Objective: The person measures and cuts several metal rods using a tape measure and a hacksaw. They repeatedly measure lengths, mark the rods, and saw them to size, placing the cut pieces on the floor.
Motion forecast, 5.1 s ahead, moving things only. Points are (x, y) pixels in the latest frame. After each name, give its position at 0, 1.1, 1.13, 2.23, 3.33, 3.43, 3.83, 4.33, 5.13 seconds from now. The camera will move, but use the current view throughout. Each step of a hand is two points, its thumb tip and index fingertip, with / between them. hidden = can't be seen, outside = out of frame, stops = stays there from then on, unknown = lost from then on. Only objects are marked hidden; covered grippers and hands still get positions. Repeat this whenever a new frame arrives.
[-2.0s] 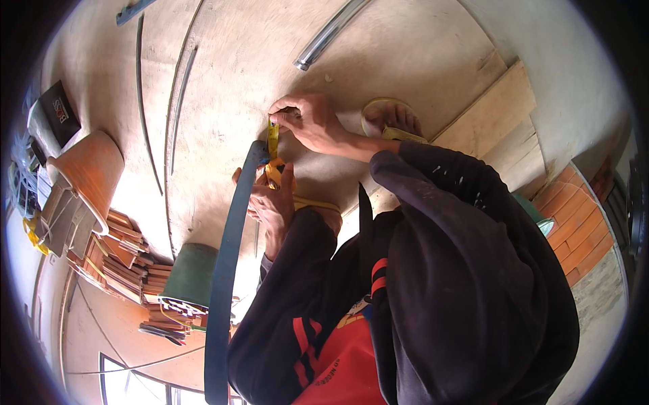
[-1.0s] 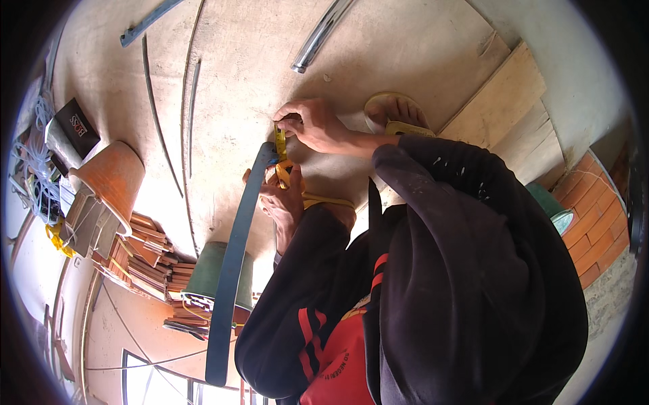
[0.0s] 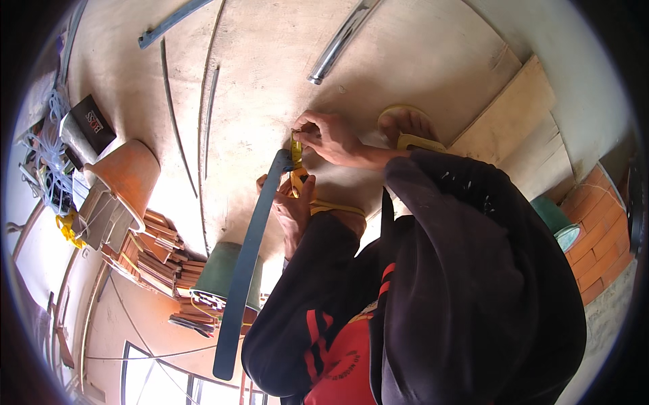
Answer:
yellow tape measure: (298, 179) (307, 187) (308, 186) (315, 174) (310, 188) (308, 192) (296, 192) (293, 172) (298, 161)
blue square metal bending bar: (248, 253) (251, 267) (251, 267) (256, 274) (257, 273) (256, 272) (254, 272) (252, 273) (258, 293)
left hand: (311, 180)/(272, 172) (293, 178)/(275, 171) (291, 177)/(275, 171) (332, 173)/(302, 169) (299, 183)/(300, 167) (299, 182)/(303, 169) (299, 187)/(299, 176) (293, 182)/(287, 176) (290, 178)/(288, 173)
right hand: (297, 137)/(297, 132) (301, 139)/(300, 127) (301, 139)/(301, 127) (300, 135)/(302, 127) (299, 134)/(301, 127) (298, 135)/(301, 127) (300, 135)/(303, 128) (303, 135)/(306, 129) (303, 127)/(307, 121)

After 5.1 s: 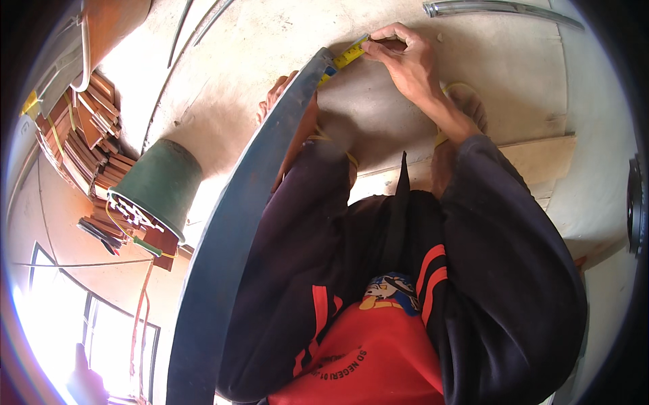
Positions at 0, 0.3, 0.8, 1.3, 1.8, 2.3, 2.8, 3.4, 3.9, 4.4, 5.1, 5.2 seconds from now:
yellow tape measure: (329, 75) (345, 61) (333, 68) hidden hidden hidden hidden hidden (329, 78) (343, 63) (331, 73) (332, 73)
blue square metal bending bar: (231, 208) (231, 208) (286, 219) (237, 215) (238, 198) (247, 195) (242, 198) (247, 205) stops
left hand: (303, 90)/(301, 83) (309, 89)/(304, 82) (315, 78)/(310, 75) (324, 74)/(322, 71) (327, 76)/(327, 73) (320, 73)/(322, 77) (319, 72)/(324, 79) (318, 76)/(319, 78) (312, 80)/(311, 82) (309, 89)/(304, 84) (306, 89)/(298, 88) (307, 90)/(298, 88)
right hand: (367, 43)/(371, 41) (370, 41)/(374, 36) (330, 111)/(270, 76) (317, 106)/(298, 96) (322, 102)/(305, 91) (320, 108)/(302, 100) (311, 113)/(292, 101) (339, 93)/(301, 38) (400, 43)/(400, 31) (373, 46)/(375, 41) (369, 50)/(369, 43) (370, 49)/(369, 43)

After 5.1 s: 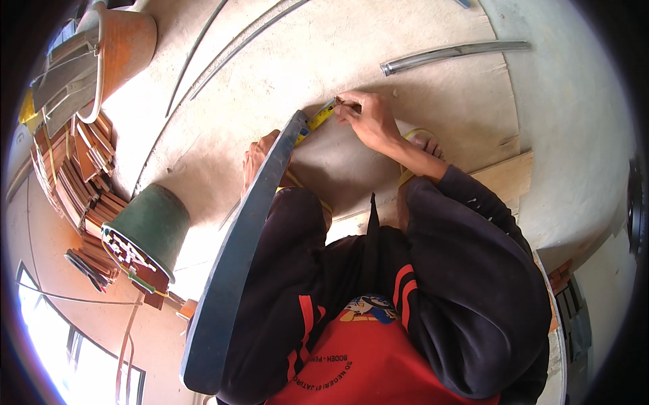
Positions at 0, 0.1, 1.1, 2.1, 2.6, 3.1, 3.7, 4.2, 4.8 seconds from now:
yellow tape measure: (307, 130) (309, 130) (292, 140) (311, 153) (320, 160) (337, 187) (500, 110) (514, 115) (514, 115)
blue square metal bending bar: (243, 233) (243, 233) (243, 233) (243, 233) (243, 233) (243, 233) (243, 233) (245, 228) (248, 221)
left hand: (287, 144)/(280, 143) (288, 144)/(280, 143) (296, 135)/(290, 134) (305, 132)/(304, 128) (333, 155)/(305, 141) (342, 155)/(350, 158) (266, 204)/(271, 178) (249, 398)/(212, 375) (284, 368)/(239, 356)
right hand: (339, 108)/(339, 101) (339, 107)/(339, 102) (345, 95)/(349, 91) (365, 84)/(371, 84) (368, 124)/(370, 123) (348, 176)/(345, 159) (491, 120)/(500, 94) (512, 97)/(521, 85) (506, 32)/(512, 41)

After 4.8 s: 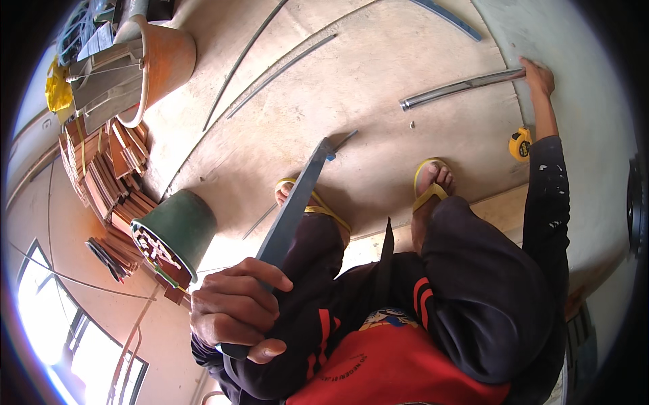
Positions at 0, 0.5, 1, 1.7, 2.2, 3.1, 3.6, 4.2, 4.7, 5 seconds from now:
blue square metal bending bar: (282, 233) (271, 235) (270, 238) (267, 242) (266, 245) (272, 239) (266, 236) (268, 216) (283, 211) (273, 227)
shiny chrome pipe: (467, 84) (481, 84) (448, 82) (425, 86) (412, 91) (413, 92) (406, 91) (400, 87) (408, 77) (413, 78)
left hand: (295, 350)/(261, 337) (298, 350)/(261, 338) (300, 347)/(262, 338) (296, 346)/(258, 339) (293, 349)/(256, 339) (250, 370)/(274, 352) (241, 373)/(263, 336) (244, 363)/(244, 332) (281, 361)/(269, 337) (276, 352)/(286, 313)
right hand: (518, 59)/(524, 68) (536, 45)/(530, 45) (496, 39)/(493, 46) (468, 36)/(468, 43) (464, 33)/(459, 41) (513, 33)/(496, 37) (509, 27)/(504, 30) (511, 29)/(506, 35) (492, 13)/(491, 27) (481, 16)/(481, 28)

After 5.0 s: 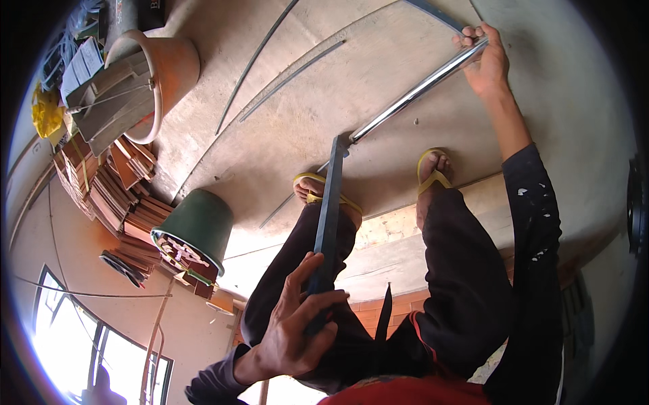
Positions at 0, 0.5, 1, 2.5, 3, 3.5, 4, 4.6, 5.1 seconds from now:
blue square metal bending bar: (327, 233) (328, 233) (361, 236) (292, 227) (324, 233) (297, 234) (286, 208) (280, 212) (303, 220)
left hand: (335, 323)/(339, 293) (336, 267)/(324, 250) (388, 274)/(375, 270) (285, 264)/(281, 240) (327, 288)/(306, 246) (269, 281)/(311, 247) (294, 235)/(278, 215) (277, 230)/(264, 233) (311, 247)/(301, 245)
right hand: (481, 25)/(480, 36) (473, 25)/(471, 36) (481, 34)/(477, 42) (485, 32)/(477, 33) (482, 27)/(472, 29) (486, 34)/(478, 34) (486, 31)/(481, 33) (488, 37)/(479, 36) (489, 36)/(478, 39)

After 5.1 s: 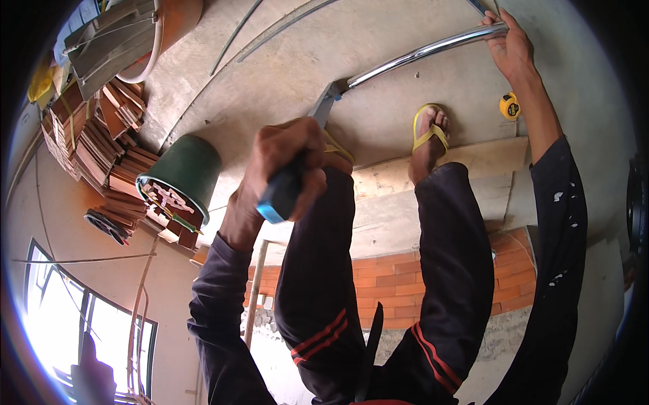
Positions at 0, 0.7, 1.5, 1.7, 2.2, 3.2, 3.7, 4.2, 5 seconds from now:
blue square metal bending bar: (306, 140) (335, 166) (305, 146) (311, 146) (323, 134) (332, 143) (340, 138) (337, 137) (332, 144)
left hand: (312, 170)/(302, 166) (349, 212)/(350, 214) (312, 184)/(303, 179) (319, 190)/(313, 184) (340, 159)/(334, 150) (352, 171)/(345, 161) (361, 168)/(358, 158) (365, 164)/(365, 155) (354, 176)/(352, 170)
right hand: (502, 13)/(490, 14) (508, 19)/(500, 19) (502, 12)/(496, 10) (499, 11)/(497, 13) (491, 10)/(493, 15) (481, 2)/(486, 8) (489, 6)/(492, 11) (495, 9)/(498, 15) (499, 21)/(504, 28)

